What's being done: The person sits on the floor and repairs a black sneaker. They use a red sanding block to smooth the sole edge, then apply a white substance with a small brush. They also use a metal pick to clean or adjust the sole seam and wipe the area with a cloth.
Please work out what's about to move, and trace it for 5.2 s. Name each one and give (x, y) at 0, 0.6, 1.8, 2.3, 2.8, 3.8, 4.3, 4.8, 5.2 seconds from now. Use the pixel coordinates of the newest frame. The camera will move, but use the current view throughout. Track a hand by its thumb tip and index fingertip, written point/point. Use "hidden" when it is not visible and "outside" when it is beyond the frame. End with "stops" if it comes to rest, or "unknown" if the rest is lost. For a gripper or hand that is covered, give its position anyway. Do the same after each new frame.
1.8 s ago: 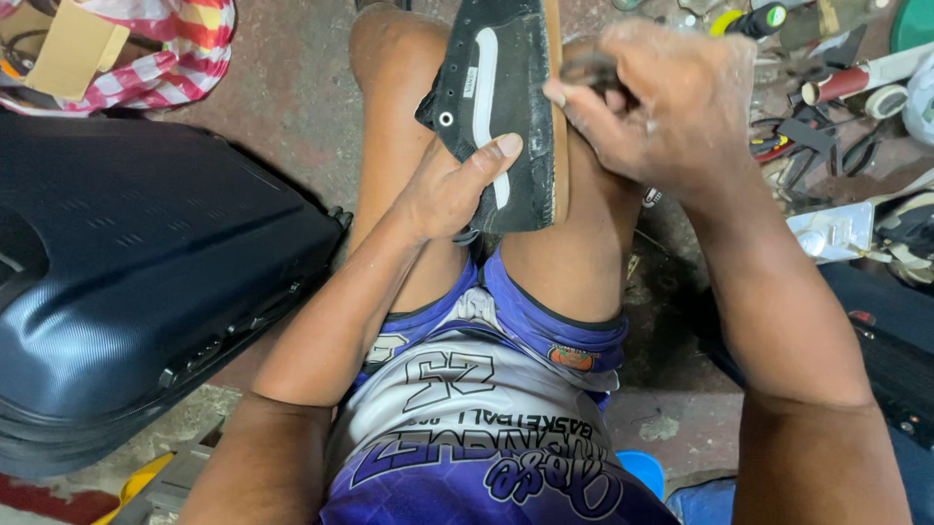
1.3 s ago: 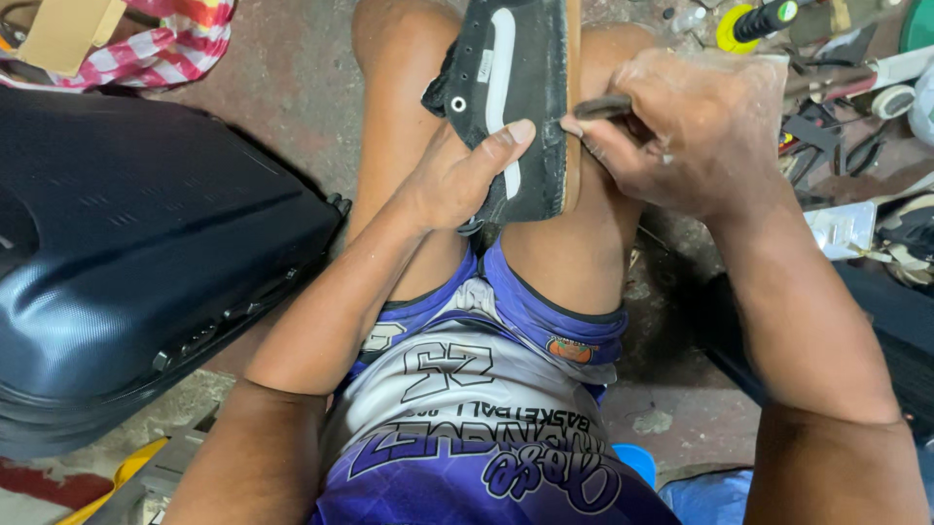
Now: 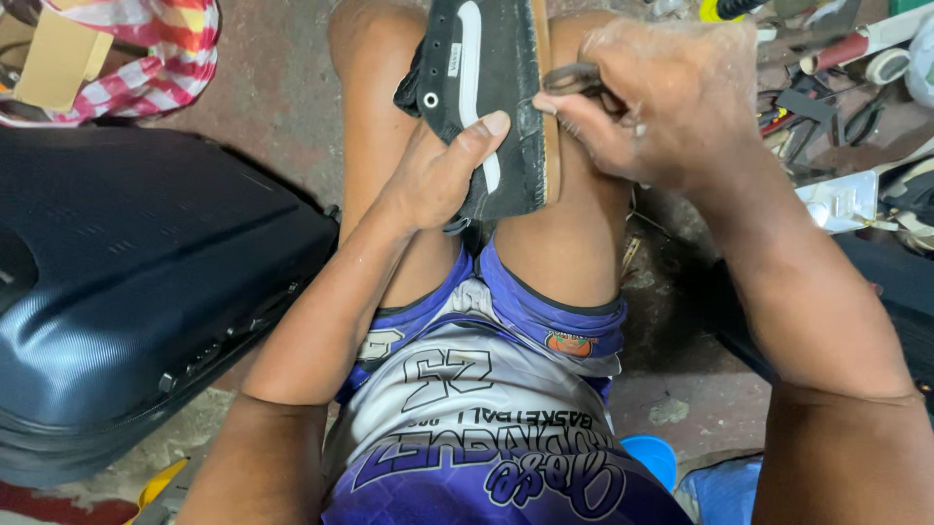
black sneaker with white stripe and gum sole: (486, 95) (482, 93) (490, 82) (470, 82) (476, 85) (468, 83) (479, 87) (467, 75) (450, 93)
dark metal scissors: (581, 83) (584, 80) (583, 153) (701, 100) (691, 114) (690, 131) (559, 139) (583, 165) (788, 131)
left hand: (495, 116)/(512, 121) (490, 115)/(518, 114) (489, 96)/(511, 97) (473, 93)/(497, 69) (483, 117)/(497, 88) (491, 145)/(495, 76) (492, 110)/(499, 102) (484, 117)/(490, 70) (474, 115)/(441, 44)
right hand: (545, 118)/(596, 96) (546, 112)/(586, 99) (547, 157)/(599, 149) (650, 102)/(683, 136) (615, 147)/(675, 143) (625, 152)/(670, 112) (546, 151)/(568, 149) (565, 171)/(593, 163) (724, 137)/(780, 120)

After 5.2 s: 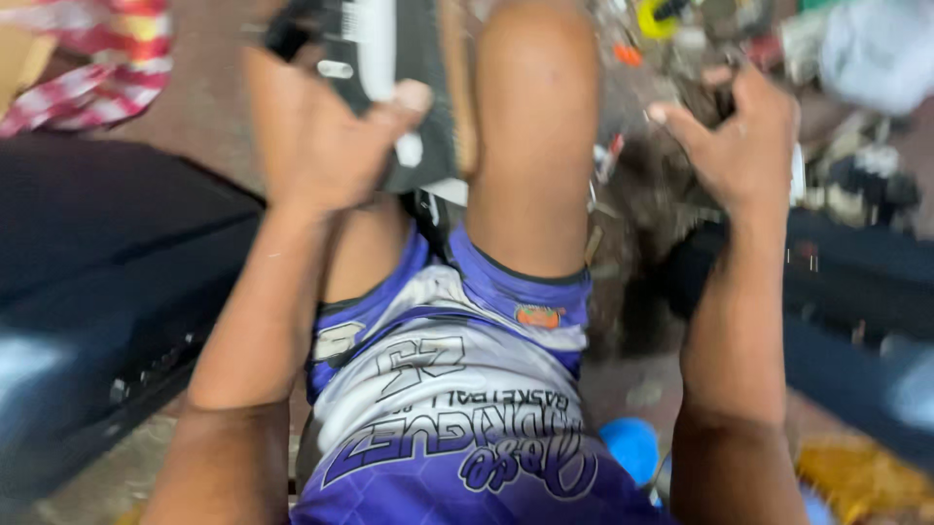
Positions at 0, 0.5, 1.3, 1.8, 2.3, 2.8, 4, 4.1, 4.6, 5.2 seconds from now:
black sneaker with white stripe and gum sole: (394, 73) (363, 30) (388, 27) (379, 39) (392, 67) (498, 64) outside outside outside outside
folded red sandpaper: hidden hidden hidden hidden hidden (779, 230) (469, 4) outside outside outside
left hand: (419, 92)/(382, 26) (360, 51)/(353, 22) (384, 69)/(373, 40) (393, 61)/(374, 26) (396, 81)/(414, 27) (430, 14)/(463, 5) (406, 16)/outside (413, 14)/outside outside outside
right hand: (660, 109)/(707, 90) (630, 142)/(640, 160) (578, 193)/(589, 203) (587, 220)/(592, 228) (615, 219)/(612, 224) (791, 231)/(803, 247) outside outside outside outside

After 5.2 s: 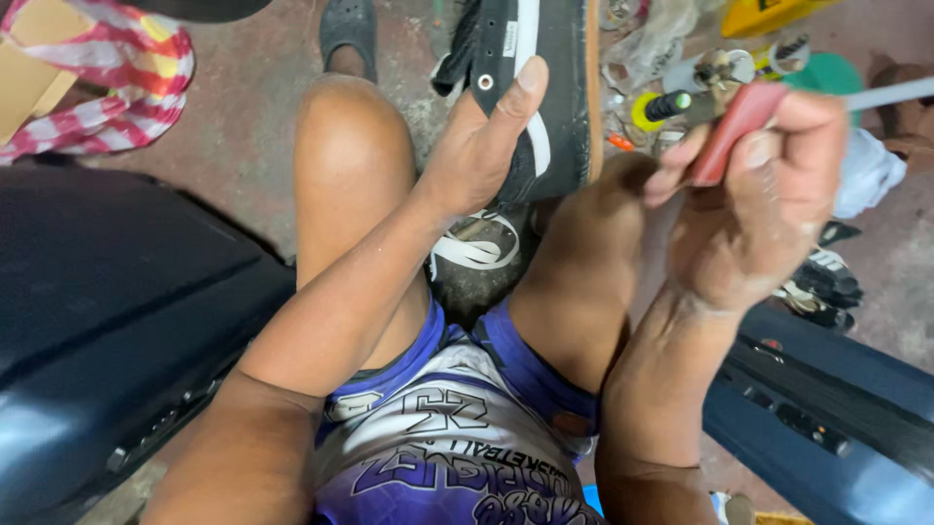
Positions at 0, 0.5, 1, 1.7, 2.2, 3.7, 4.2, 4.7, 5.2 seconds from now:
black sneaker with white stripe and gum sole: (537, 80) (571, 113) (572, 118) (570, 125) (570, 121) (555, 131) (566, 134) (565, 124) (573, 128)
folded red sandpaper: (736, 131) (638, 197) (611, 171) (614, 166) (609, 190) (702, 195) (600, 203) (606, 170) (603, 210)
left hand: (534, 74)/(563, 63) (587, 148)/(601, 131) (583, 153)/(586, 137) (586, 151)/(586, 139) (589, 145)/(590, 129) (560, 144)/(576, 121) (576, 159)/(580, 130) (588, 153)/(579, 153) (591, 150)/(591, 140)
right hand: (741, 143)/(737, 122) (643, 202)/(651, 187) (622, 172)/(623, 164) (630, 164)/(634, 151) (611, 188)/(622, 182) (730, 208)/(702, 194) (607, 210)/(616, 205) (606, 196)/(614, 191) (602, 203)/(614, 195)

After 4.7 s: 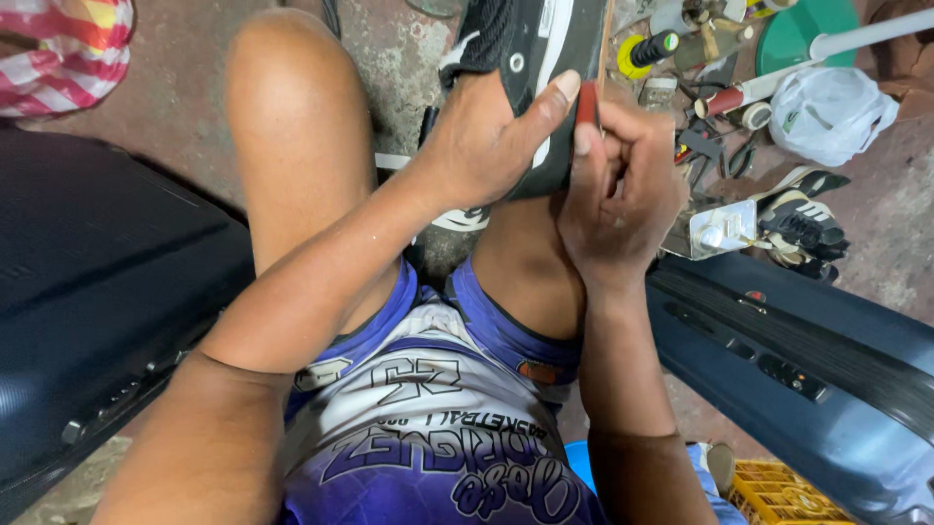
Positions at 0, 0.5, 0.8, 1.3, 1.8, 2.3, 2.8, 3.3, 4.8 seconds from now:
black sneaker with white stripe and gum sole: (543, 61) (551, 63) (551, 62) (545, 75) (538, 77) (546, 77) (521, 56) (432, 40) hidden
folded red sandpaper: (587, 111) (583, 157) (588, 129) (641, 69) (587, 73) (590, 105) (708, 167) (610, 168) hidden
left hand: (567, 93)/(559, 96) (571, 85)/(571, 79) (571, 83)/(574, 80) (559, 66)/(575, 65) (556, 63)/(556, 88) (561, 55)/(551, 90) (538, 78)/(547, 36) (464, 95)/(457, 8) unknown
right hand: (587, 140)/(596, 135) (582, 148)/(595, 139) (587, 139)/(598, 135) (647, 91)/(652, 92) (587, 118)/(596, 109) (584, 133)/(593, 127) (741, 185)/(708, 167) (622, 192)/(616, 145) (575, 224)/(573, 223)

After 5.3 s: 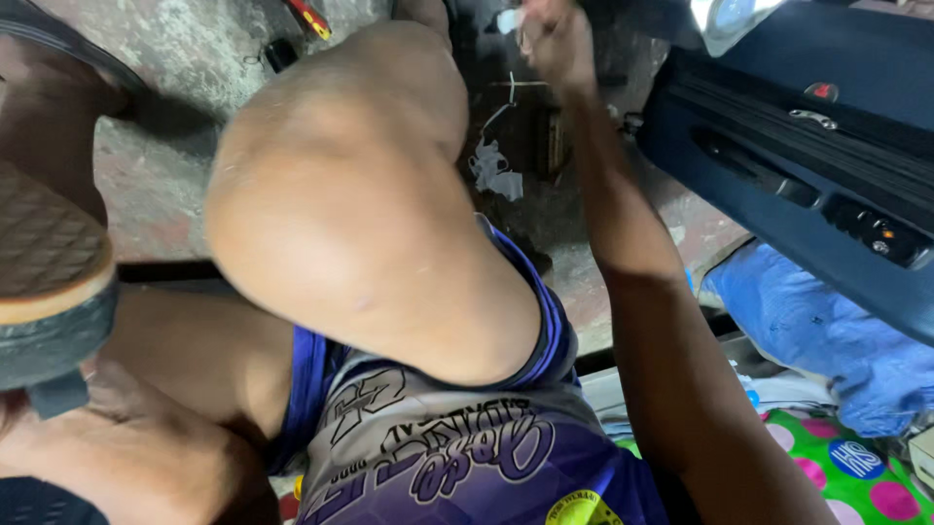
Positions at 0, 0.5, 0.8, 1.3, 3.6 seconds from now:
black sneaker with white stripe and gum sole: hidden (28, 238) outside (77, 210) (203, 69)
small white cloth: (495, 171) (522, 134) (550, 96) outside outside
right hand: (511, 37)/(516, 38) (484, 166)/(501, 140) (506, 137)/(512, 134) outside (93, 100)/(64, 63)

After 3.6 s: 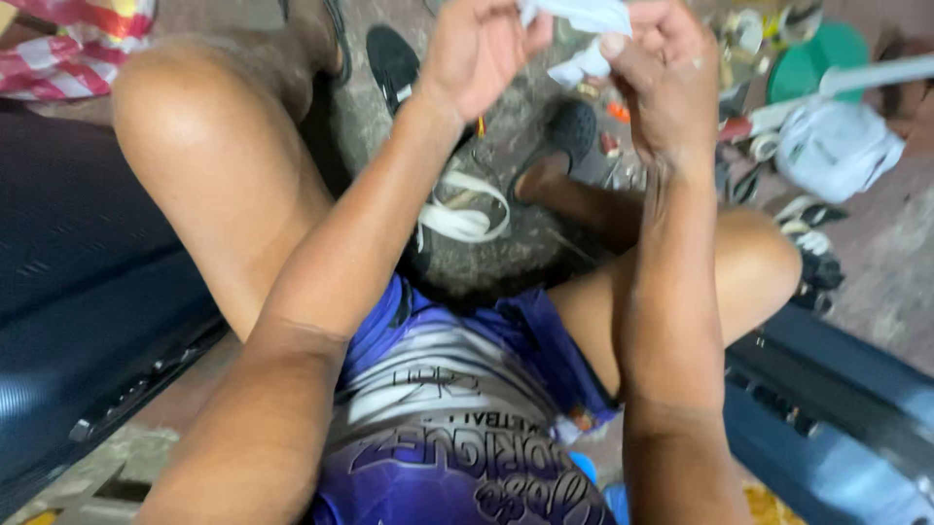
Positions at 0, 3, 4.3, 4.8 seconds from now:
small white cloth: (587, 32) (661, 159) (596, 81) (615, 80)
small clear glass bottle: (594, 43) (594, 43) (568, 86) hidden
right hand: (603, 53)/(610, 36) (666, 155)/(661, 156) (595, 78)/(602, 81) (622, 77)/(626, 85)

